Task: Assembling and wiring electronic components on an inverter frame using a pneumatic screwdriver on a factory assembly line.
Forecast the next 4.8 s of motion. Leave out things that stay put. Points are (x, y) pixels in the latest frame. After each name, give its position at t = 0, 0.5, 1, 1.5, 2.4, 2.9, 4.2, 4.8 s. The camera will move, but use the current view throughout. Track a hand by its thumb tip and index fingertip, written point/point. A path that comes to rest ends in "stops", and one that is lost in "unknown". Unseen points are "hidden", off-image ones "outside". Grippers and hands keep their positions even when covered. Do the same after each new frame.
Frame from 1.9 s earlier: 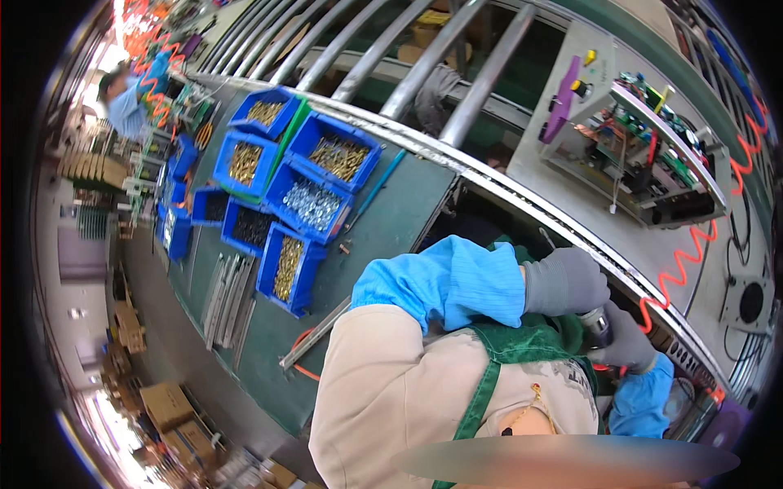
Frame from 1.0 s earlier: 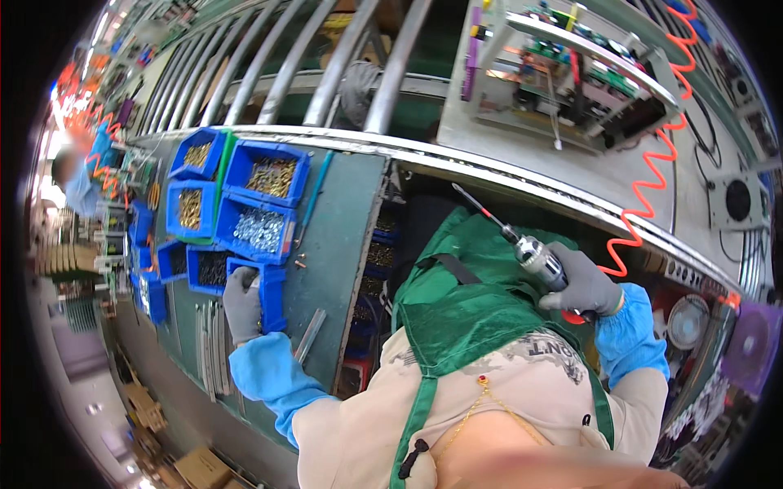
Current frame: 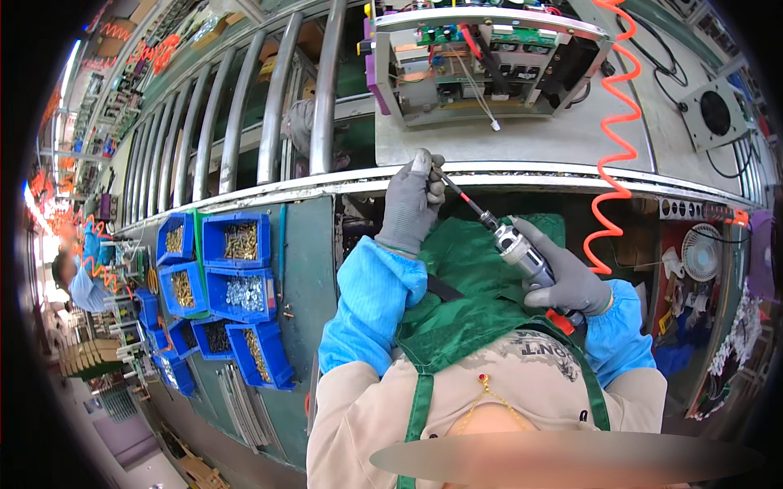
silver pneumatic screwdriver: (522, 253) (525, 257) (527, 250) (532, 231) (532, 232) (537, 230) (521, 220) (489, 218)
small brass screw: (434, 169) (445, 168) (451, 158) (465, 130) (465, 118) (483, 123) (474, 114) (435, 120)
yellow-green ground wire: hidden hidden hidden hidden hidden (452, 108) (429, 112) (397, 94)
left hand: (416, 151)/(436, 160) (437, 153)/(448, 163) (447, 143)/(458, 155) (439, 114)/(438, 96) (436, 94)/(428, 97) (455, 112)/(454, 112) (425, 120)/(428, 110) (417, 111)/(411, 106)
right hand: (531, 301)/(517, 222) (534, 302)/(515, 224) (532, 293)/(520, 219) (539, 279)/(529, 203) (538, 280)/(530, 200) (540, 267)/(532, 197) (523, 255)/(515, 187) (487, 252)/(484, 187)

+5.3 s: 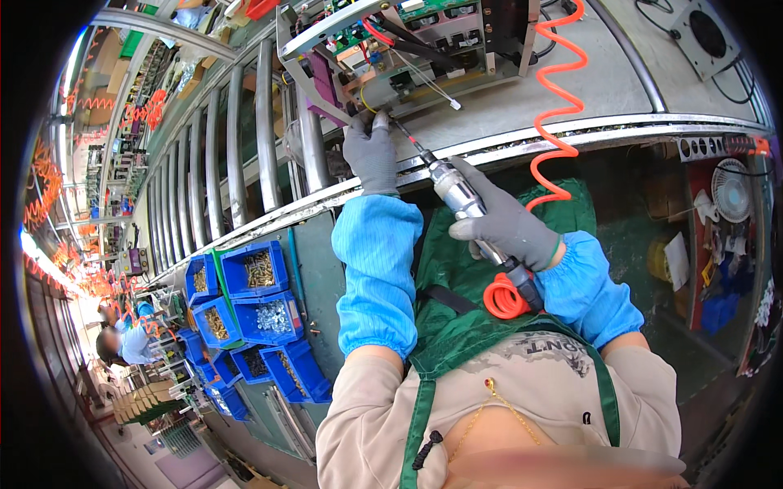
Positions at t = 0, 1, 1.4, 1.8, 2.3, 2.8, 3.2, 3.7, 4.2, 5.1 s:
silver pneumatic screwdriver: (464, 204) (447, 196) (456, 194) (456, 192) (452, 190) (452, 190) (453, 190) (452, 188) (450, 189) (445, 189)
yellow-green ground wire: (365, 103) (369, 91) (385, 81) (385, 79) (380, 78) (381, 79) (379, 78) stops
left hand: (383, 114)/(377, 112) (385, 96)/(380, 98) (402, 88)/(396, 91) (404, 86)/(394, 90) (400, 86)/(394, 91) (399, 85)/(392, 91) (398, 85)/(391, 90) (397, 84)/(389, 88) (391, 85)/(384, 92) (400, 78)/(389, 95)
right hand: (460, 237)/(454, 167) (437, 227)/(445, 161) (447, 222)/(457, 159) (447, 221)/(460, 158) (442, 224)/(459, 159) (442, 223)/(458, 159) (445, 218)/(457, 157) (441, 216)/(453, 153) (438, 215)/(451, 153) (429, 211)/(448, 150)

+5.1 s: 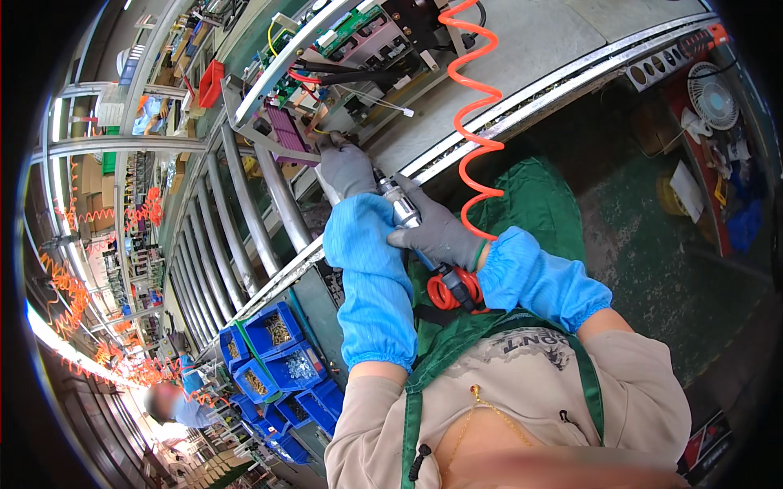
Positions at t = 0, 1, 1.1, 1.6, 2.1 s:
silver pneumatic screwdriver: (406, 214) (474, 200) (533, 193) (619, 144) (615, 93)
yellow-green ground wire: (314, 131) (322, 135) (320, 139) (325, 145) (329, 139)
left hand: (334, 127)/(334, 144) (343, 143)/(337, 136) (347, 153)/(336, 137) (365, 160)/(343, 143) (286, 174)/(288, 164)
right hand: (393, 241)/(397, 177) (488, 245)/(470, 178) (550, 235)/(525, 179) (637, 159)/(613, 127) (576, 64)/(570, 45)

